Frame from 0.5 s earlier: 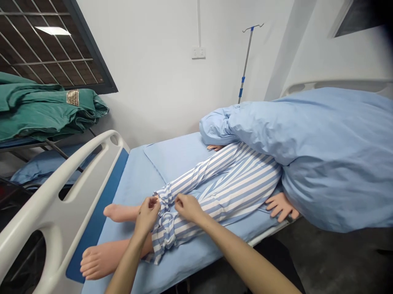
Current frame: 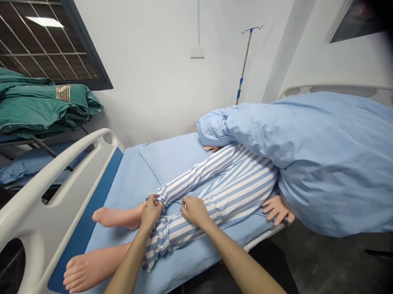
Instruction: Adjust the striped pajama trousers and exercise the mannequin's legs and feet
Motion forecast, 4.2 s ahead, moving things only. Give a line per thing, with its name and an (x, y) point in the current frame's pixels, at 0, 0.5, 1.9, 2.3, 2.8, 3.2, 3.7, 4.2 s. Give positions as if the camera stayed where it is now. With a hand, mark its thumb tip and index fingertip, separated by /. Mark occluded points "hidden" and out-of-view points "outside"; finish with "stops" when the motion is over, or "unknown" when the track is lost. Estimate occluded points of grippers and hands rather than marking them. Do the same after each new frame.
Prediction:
left hand: (160, 202)/(158, 196) (141, 206)/(142, 201) (151, 182)/(154, 184) (155, 183)/(159, 184) (168, 168)/(171, 171) (171, 171)/(174, 175) (181, 161)/(184, 165) (184, 164)/(186, 168)
right hand: (184, 205)/(184, 205) (184, 205)/(184, 206) (152, 180)/(157, 186) (165, 170)/(171, 175) (174, 164)/(175, 172) (179, 159)/(180, 167) (184, 157)/(185, 164) (191, 153)/(194, 161)

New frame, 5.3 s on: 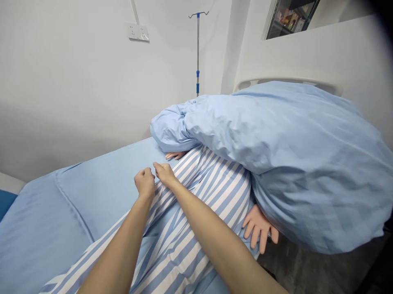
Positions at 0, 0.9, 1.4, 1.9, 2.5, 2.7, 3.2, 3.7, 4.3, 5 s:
left hand: (149, 170)/(152, 175) (163, 167)/(163, 172) (166, 168)/(166, 175) (110, 248)/(104, 266) outside outside outside outside outside outside
right hand: (154, 163)/(156, 174) (164, 157)/(164, 169) (173, 151)/(170, 159) unknown

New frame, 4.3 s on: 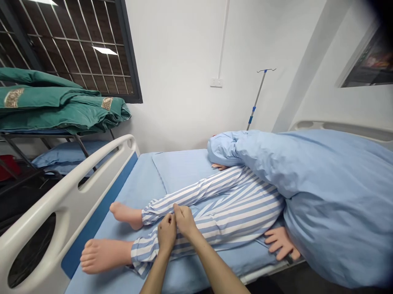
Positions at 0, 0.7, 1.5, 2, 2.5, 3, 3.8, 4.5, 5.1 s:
left hand: (174, 214)/(174, 224) (195, 206)/(197, 215) (212, 202)/(214, 210) (216, 203)/(213, 212) (226, 202)/(229, 209) (228, 203)/(230, 211) (239, 203)/(241, 209) (175, 213)/(174, 220) (153, 231)/(155, 235)
right hand: (177, 205)/(180, 218) (201, 197)/(201, 210) (216, 195)/(217, 207) (225, 197)/(225, 210) (232, 191)/(232, 204) (240, 191)/(242, 203) (250, 183)/(251, 194) (246, 187)/(251, 198) (216, 194)/(221, 204)

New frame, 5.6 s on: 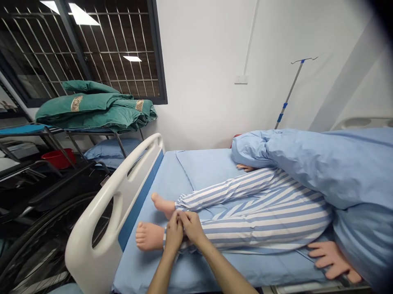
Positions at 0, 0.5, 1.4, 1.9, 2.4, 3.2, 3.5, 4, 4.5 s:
left hand: (181, 217)/(183, 215) (194, 217)/(193, 226) (209, 208)/(211, 217) (225, 204)/(226, 214) (226, 206)/(225, 217) (241, 206)/(240, 216) (254, 201)/(254, 210) (263, 205)/(262, 215) (272, 201)/(274, 210)
right hand: (181, 212)/(182, 225) (196, 208)/(201, 219) (221, 203)/(228, 214) (228, 201)/(232, 211) (236, 202)/(243, 213) (261, 198)/(268, 210) (265, 199)/(269, 211) (280, 192)/(278, 205) (283, 193)/(280, 206)

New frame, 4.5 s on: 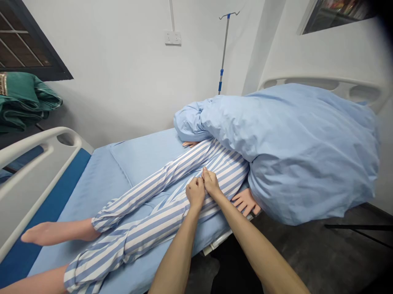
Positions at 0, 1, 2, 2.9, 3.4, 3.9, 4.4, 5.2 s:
left hand: (199, 178)/(201, 186) (97, 221)/(92, 237) (102, 238)/(107, 240) (107, 228)/(108, 242) (124, 217)/(128, 228) (126, 216)/(125, 230) (144, 207)/(147, 219) (162, 193)/(168, 202)
right hand: (205, 168)/(205, 180) (209, 165)/(212, 176) (103, 224)/(111, 234) (119, 212)/(128, 222) (125, 211)/(132, 221) (139, 205)/(148, 215) (145, 197)/(151, 208) (164, 188)/(167, 197)

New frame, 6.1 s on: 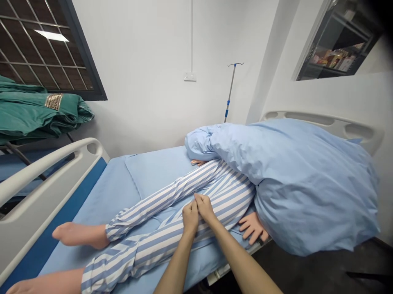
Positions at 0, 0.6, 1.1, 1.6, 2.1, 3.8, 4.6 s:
mannequin's right leg in striped pajamas: (161, 198) (161, 198) (161, 198) (161, 198) (161, 198) (173, 191) (167, 176)
left hand: (195, 201)/(196, 212) (205, 197)/(205, 208) (205, 197)/(210, 210) (214, 186)/(220, 200) (218, 192)/(222, 205) unknown
right hand: (196, 194)/(199, 204) (209, 192)/(212, 202) (215, 182)/(219, 192) (221, 183)/(226, 193) (220, 184)/(223, 194) (100, 248)/(105, 228) (78, 191)/(77, 175)

